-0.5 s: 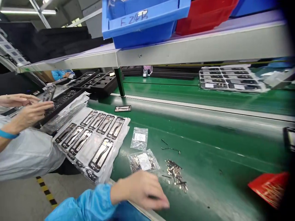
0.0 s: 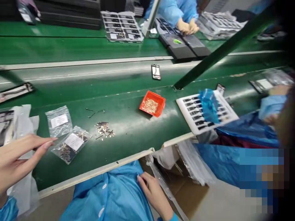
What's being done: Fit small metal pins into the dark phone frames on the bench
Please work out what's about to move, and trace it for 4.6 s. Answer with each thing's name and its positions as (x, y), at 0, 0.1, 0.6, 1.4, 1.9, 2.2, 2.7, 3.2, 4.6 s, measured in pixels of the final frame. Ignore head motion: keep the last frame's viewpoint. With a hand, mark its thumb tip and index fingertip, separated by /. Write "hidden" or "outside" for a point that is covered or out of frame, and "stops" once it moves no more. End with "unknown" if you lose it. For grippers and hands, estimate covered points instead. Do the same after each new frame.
dark phone frame: (15, 93) (15, 93) (15, 93) (15, 93) (15, 93) (15, 93) (15, 93) (15, 93) (47, 90)
translucent plastic tray: (195, 161) (195, 161) (198, 172) (205, 197) (177, 167) stops
right hand: (141, 176)/(142, 181) (155, 169)/(158, 166) (188, 193)/(190, 183) (176, 195)/(165, 192) (135, 169)/(131, 164) (120, 139)/(117, 140) (140, 121)/(135, 123) (169, 152)/(162, 165) (136, 130)/(136, 133)

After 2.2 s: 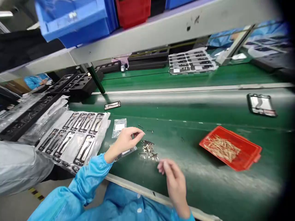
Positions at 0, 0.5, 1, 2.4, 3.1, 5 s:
dark phone frame: (112, 106) (112, 106) (112, 106) (118, 104) (147, 173) (155, 183)
left hand: (146, 136)/(145, 140) (188, 215)/(181, 207) outside (126, 105)/(122, 100) (153, 188)/(157, 165) (150, 157)/(150, 151)
right hand: (164, 161)/(160, 162) (196, 153)/(188, 154) (244, 209)/outside (188, 165)/(186, 168) (152, 148)/(151, 148) (204, 163)/(198, 163)

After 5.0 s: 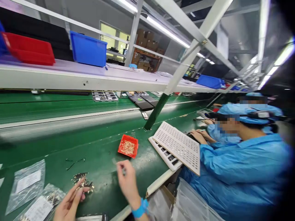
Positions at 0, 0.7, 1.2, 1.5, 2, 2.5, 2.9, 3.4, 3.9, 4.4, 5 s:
dark phone frame: (91, 219) (91, 219) (91, 219) (91, 219) (91, 219) outside (81, 215) outside outside outside (83, 217)
small metal pin strip: hidden (93, 193) (93, 191) (94, 192) (92, 189) (119, 166) (106, 180) (89, 205) (89, 207) hidden hidden
left hand: (82, 193)/(83, 185) (95, 193)/(97, 204) (96, 191)/(97, 203) (95, 192)/(97, 199) (93, 187)/(97, 181) outside/(101, 211) (67, 214)/(68, 202) outside/(76, 210) outside/(76, 208) outside outside/(77, 196)
right hand: (118, 166)/(116, 168) (95, 193)/(93, 194) (97, 192)/(93, 193) (114, 168)/(112, 167) (98, 190)/(94, 190) (121, 168)/(123, 170) (109, 182)/(111, 184) (90, 202)/(94, 209) (90, 204)/(93, 210) (91, 208)/(91, 200) (91, 200)/(94, 202)

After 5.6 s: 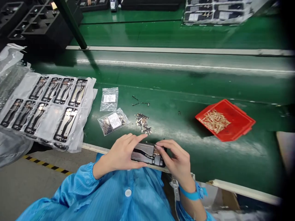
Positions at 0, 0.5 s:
dark phone frame: (147, 154) (142, 146)
left hand: (148, 164)/(147, 135) (139, 141)/(136, 144)

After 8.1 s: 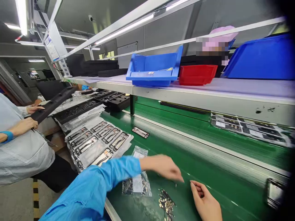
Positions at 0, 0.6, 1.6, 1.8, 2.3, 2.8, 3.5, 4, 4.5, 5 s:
dark phone frame: (141, 132) hidden outside outside outside outside outside outside outside outside
small metal pin strip: hidden hidden hidden (173, 213) (172, 218) (173, 219) outside outside outside outside
right hand: (191, 184)/(190, 184) (191, 183)/(190, 184) (172, 201)/(172, 204) (175, 214)/(175, 214) outside outside outside outside outside outside

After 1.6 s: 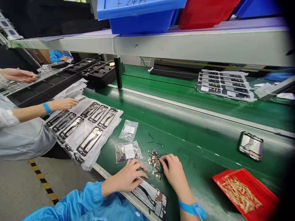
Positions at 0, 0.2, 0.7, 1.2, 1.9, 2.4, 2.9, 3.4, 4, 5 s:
dark phone frame: (150, 196) (149, 196) (149, 196) (149, 196) (149, 196) (149, 196) (149, 196) (148, 193) (148, 194) (158, 196)
small metal pin strip: hidden (161, 166) (161, 172) (163, 173) (170, 176) (171, 188) (170, 184) (157, 190) (156, 190) hidden
left hand: (143, 181)/(148, 179) (147, 175)/(152, 174) (161, 170)/(160, 171) (162, 169)/(163, 169) (172, 179)/(170, 182) (170, 196)/(165, 202) (172, 191)/(170, 182) (146, 208)/(152, 179) (144, 207)/(150, 179) (152, 209)/(157, 181)
right hand: (161, 159)/(161, 160) (163, 167)/(163, 167) (167, 173)/(166, 176) (166, 178)/(163, 179) (253, 215)/(254, 207) (178, 193)/(176, 191) (180, 193)/(176, 187) (161, 192)/(160, 196) (160, 192)/(159, 196) (168, 196)/(164, 192)

